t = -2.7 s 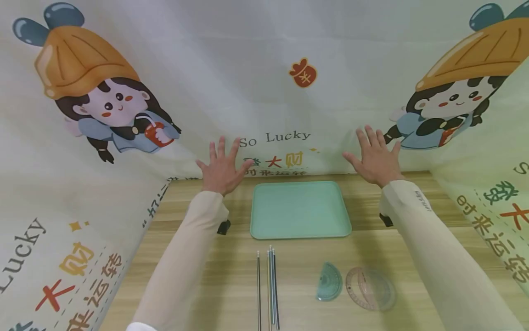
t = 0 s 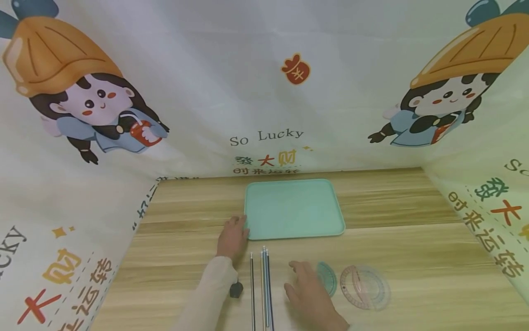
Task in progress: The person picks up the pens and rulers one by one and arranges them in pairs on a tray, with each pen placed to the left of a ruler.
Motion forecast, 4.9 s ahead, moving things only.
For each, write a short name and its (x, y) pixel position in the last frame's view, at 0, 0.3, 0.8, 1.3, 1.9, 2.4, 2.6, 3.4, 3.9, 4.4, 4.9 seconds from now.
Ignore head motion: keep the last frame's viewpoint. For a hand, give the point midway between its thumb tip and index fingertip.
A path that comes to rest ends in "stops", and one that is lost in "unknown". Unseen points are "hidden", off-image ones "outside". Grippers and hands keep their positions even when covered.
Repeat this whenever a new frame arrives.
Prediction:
dark blue pencil: (269, 289) (269, 289) (269, 289) (274, 287) (276, 285) (275, 286) (276, 284) (283, 258) (277, 230) (271, 217) (265, 212)
right hand: (280, 266) (272, 278) (264, 296) (270, 295) (273, 302) (275, 302) (278, 298) (284, 277) (276, 252) (270, 238) (261, 228)

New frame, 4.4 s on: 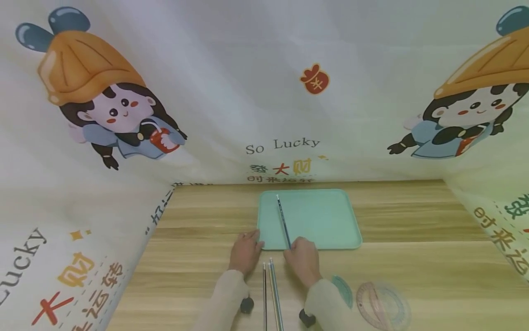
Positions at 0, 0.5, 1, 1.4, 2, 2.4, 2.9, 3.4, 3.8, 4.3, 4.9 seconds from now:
dark blue pencil: (284, 226) (279, 221) (272, 220) (267, 223) stops
right hand: (283, 248) (275, 236) (264, 233) (259, 234) (257, 234) (258, 233) (256, 233) (264, 233) (280, 241) (295, 254) (313, 274)

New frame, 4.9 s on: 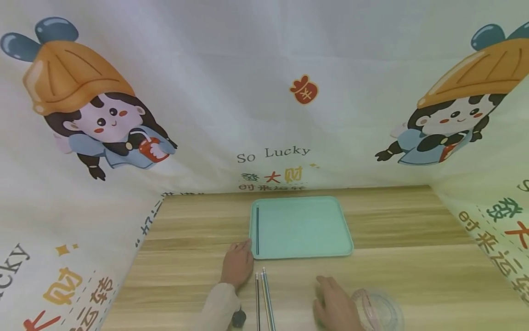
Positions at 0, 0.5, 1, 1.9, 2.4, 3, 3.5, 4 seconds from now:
right hand: (306, 281) (311, 303) (308, 305) unknown

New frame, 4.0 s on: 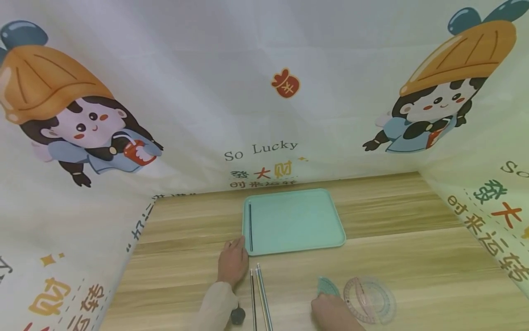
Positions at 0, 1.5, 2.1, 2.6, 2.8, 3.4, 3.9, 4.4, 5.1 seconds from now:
right hand: (308, 309) (308, 302) (307, 300) (305, 297) (306, 288) (307, 281) (308, 282) stops

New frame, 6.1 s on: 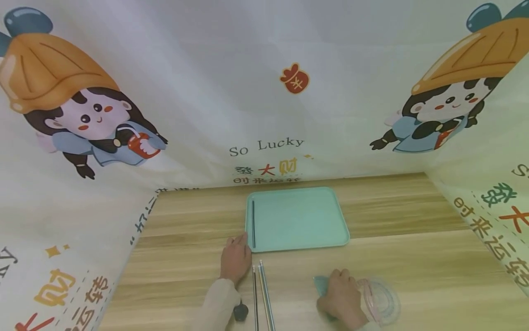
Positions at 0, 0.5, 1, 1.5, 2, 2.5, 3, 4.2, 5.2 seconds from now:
teal protractor: (326, 291) (324, 291) (324, 289) (326, 284) (330, 273) (324, 252) (303, 236) (268, 224) (264, 225)
right hand: (318, 285) (318, 285) (316, 284) (319, 281) (327, 269) (320, 248) (301, 231) (266, 215) (265, 218)

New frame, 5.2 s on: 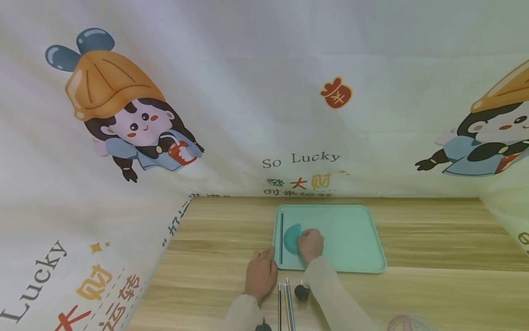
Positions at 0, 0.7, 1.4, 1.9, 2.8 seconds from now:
right hand: (293, 231) (292, 231) (293, 230) (295, 227) (294, 252)

